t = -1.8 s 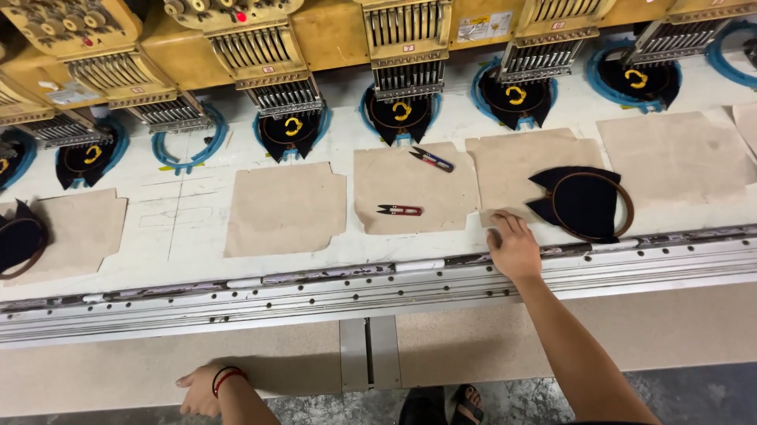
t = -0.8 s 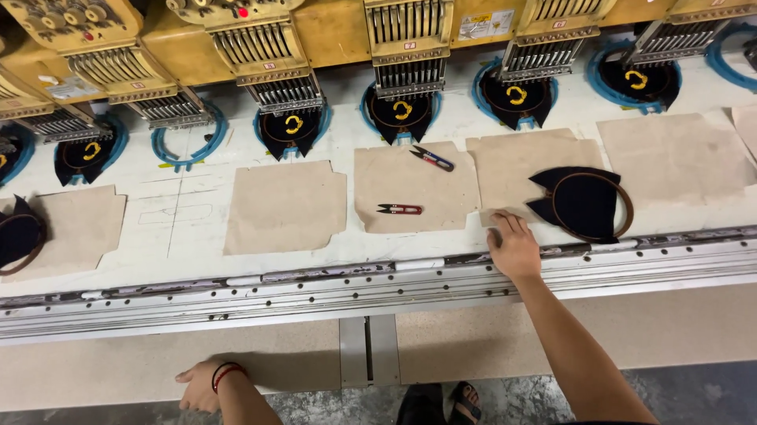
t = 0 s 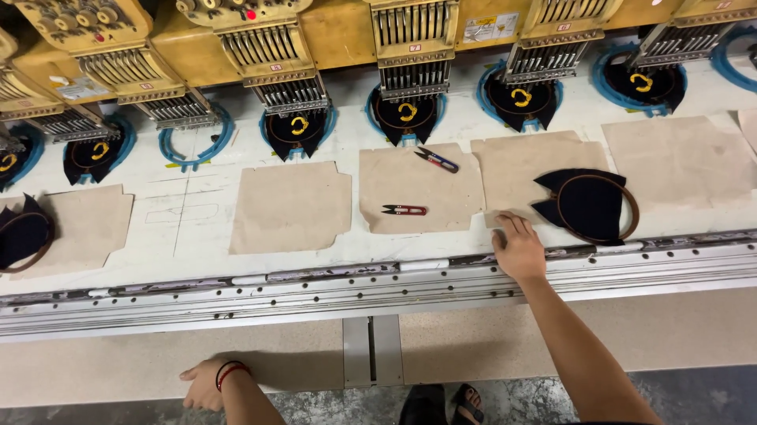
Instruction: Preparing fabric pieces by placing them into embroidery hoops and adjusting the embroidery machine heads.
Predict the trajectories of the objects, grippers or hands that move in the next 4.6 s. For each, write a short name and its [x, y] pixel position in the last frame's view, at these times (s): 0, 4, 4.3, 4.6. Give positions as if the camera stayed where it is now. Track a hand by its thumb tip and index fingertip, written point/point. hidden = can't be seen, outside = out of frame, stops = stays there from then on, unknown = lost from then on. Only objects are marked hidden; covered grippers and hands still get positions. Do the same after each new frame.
right hand: [494, 234]/[496, 218] [545, 279]/[539, 259] [633, 366]/[622, 347] outside

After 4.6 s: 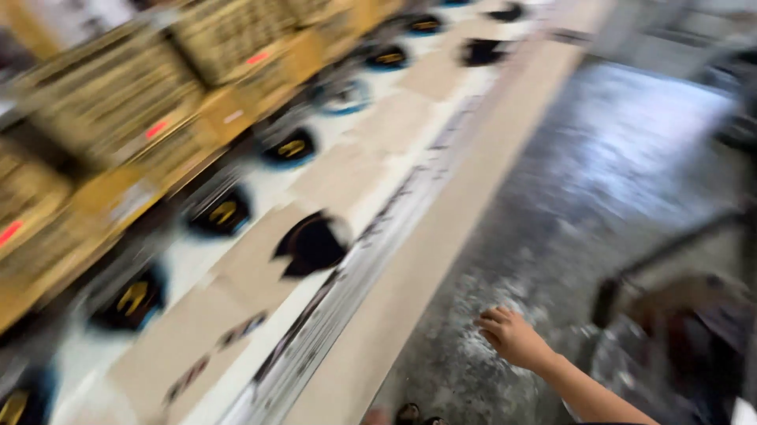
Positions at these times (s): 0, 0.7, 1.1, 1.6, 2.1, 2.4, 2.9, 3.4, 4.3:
right hand: [479, 331]/[470, 321] outside outside outside outside outside outside outside outside

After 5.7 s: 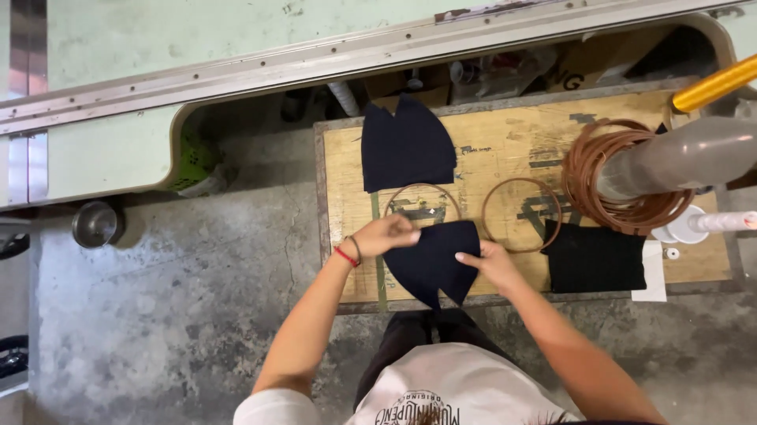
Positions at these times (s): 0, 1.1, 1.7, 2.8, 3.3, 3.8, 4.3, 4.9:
brown inner embroidery hoop ring: [522, 215] [522, 215] [514, 208] [421, 219] [421, 218] [422, 219] [421, 219] [420, 228]
navy notched fabric panel: [434, 260] [423, 233] stops
left hand: [417, 240]/[415, 233] [386, 229]/[376, 218] [387, 229]/[377, 219] [395, 235]/[388, 211] [408, 256]/[388, 208] [411, 258]/[391, 210] [405, 255]/[388, 213] [399, 245]/[388, 213]
right hand: [456, 259]/[456, 246] [466, 225]/[468, 223] [498, 250]/[502, 244] [442, 240]/[450, 204] [437, 255]/[453, 203] [436, 258]/[451, 205] [438, 257]/[455, 207] [438, 260]/[458, 207]

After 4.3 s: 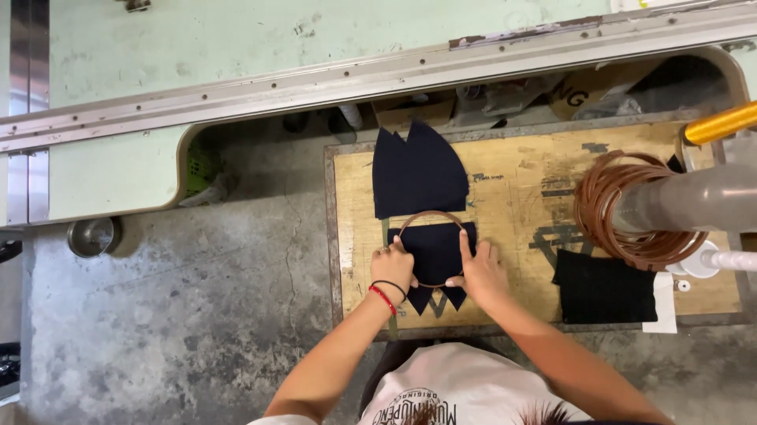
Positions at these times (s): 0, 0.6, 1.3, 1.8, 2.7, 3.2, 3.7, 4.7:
brown outer embroidery hoop ring: [433, 249] [432, 259] [443, 286] outside outside outside outside hidden
brown inner embroidery hoop ring: [433, 249] [432, 259] [442, 285] outside outside outside outside hidden
navy notched fabric panel: [433, 259] [433, 265] [436, 290] outside outside outside outside hidden
left hand: [413, 279]/[397, 238] [407, 270]/[397, 238] [404, 276]/[392, 253] [618, 390]/[626, 382] outside unknown
right hand: [447, 284]/[464, 233] [447, 288]/[468, 234] [467, 281]/[481, 265] outside outside outside outside [637, 250]/[637, 244]

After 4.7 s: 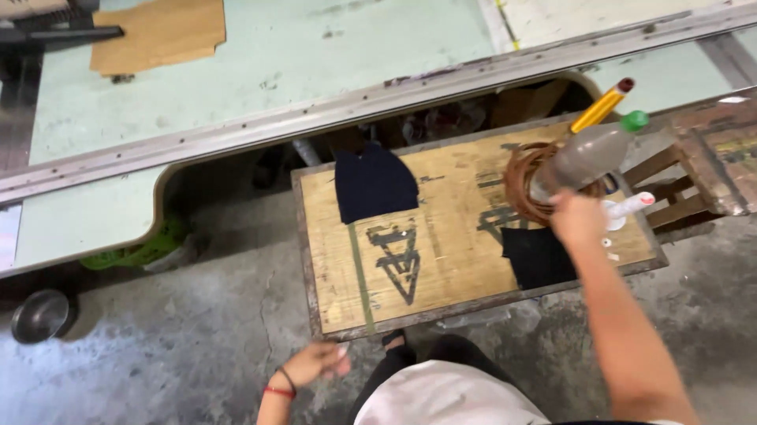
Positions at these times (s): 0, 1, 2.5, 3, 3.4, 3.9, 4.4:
brown inner embroidery hoop ring: hidden [394, 253] [485, 221] stops
left hand: [345, 350]/[346, 364] [373, 272]/[356, 255] [384, 215]/[381, 202] [380, 202]/[377, 200] [392, 202]/[389, 200] [401, 202]/[399, 202] [398, 201]/[397, 203]
right hand: [556, 210]/[556, 207] [421, 256]/[428, 256] [510, 244]/[522, 227] [501, 252]/[501, 238] [490, 254]/[487, 242] [501, 262]/[499, 253] [504, 269]/[501, 260]

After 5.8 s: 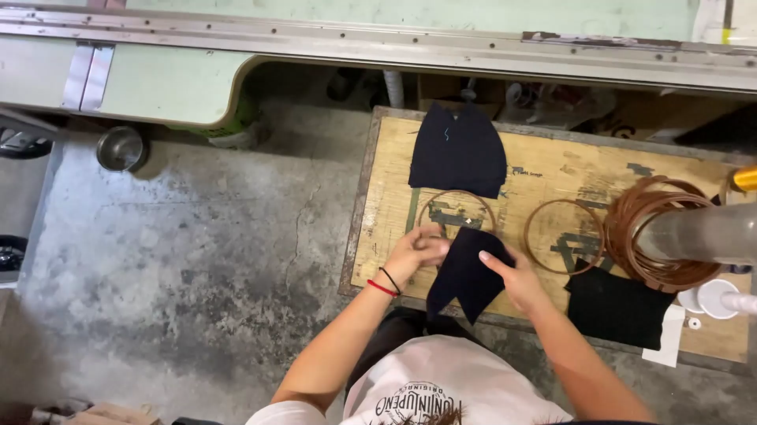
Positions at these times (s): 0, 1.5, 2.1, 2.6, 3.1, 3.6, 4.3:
brown inner embroidery hoop ring: [564, 236] [564, 236] [511, 217] [456, 226] stops
navy notched fabric panel: [470, 274] [456, 244] stops
left hand: [444, 245]/[432, 221] [418, 228]/[410, 208] [418, 230]/[411, 209] [419, 226]/[413, 203] [436, 252]/[425, 204] [435, 262]/[426, 207] [433, 264]/[426, 209]
right hand: [480, 257]/[484, 237] [496, 248]/[501, 246] [508, 261]/[508, 256] [467, 258]/[474, 239] [465, 260]/[481, 232] [463, 263]/[481, 249] [465, 265]/[481, 251]

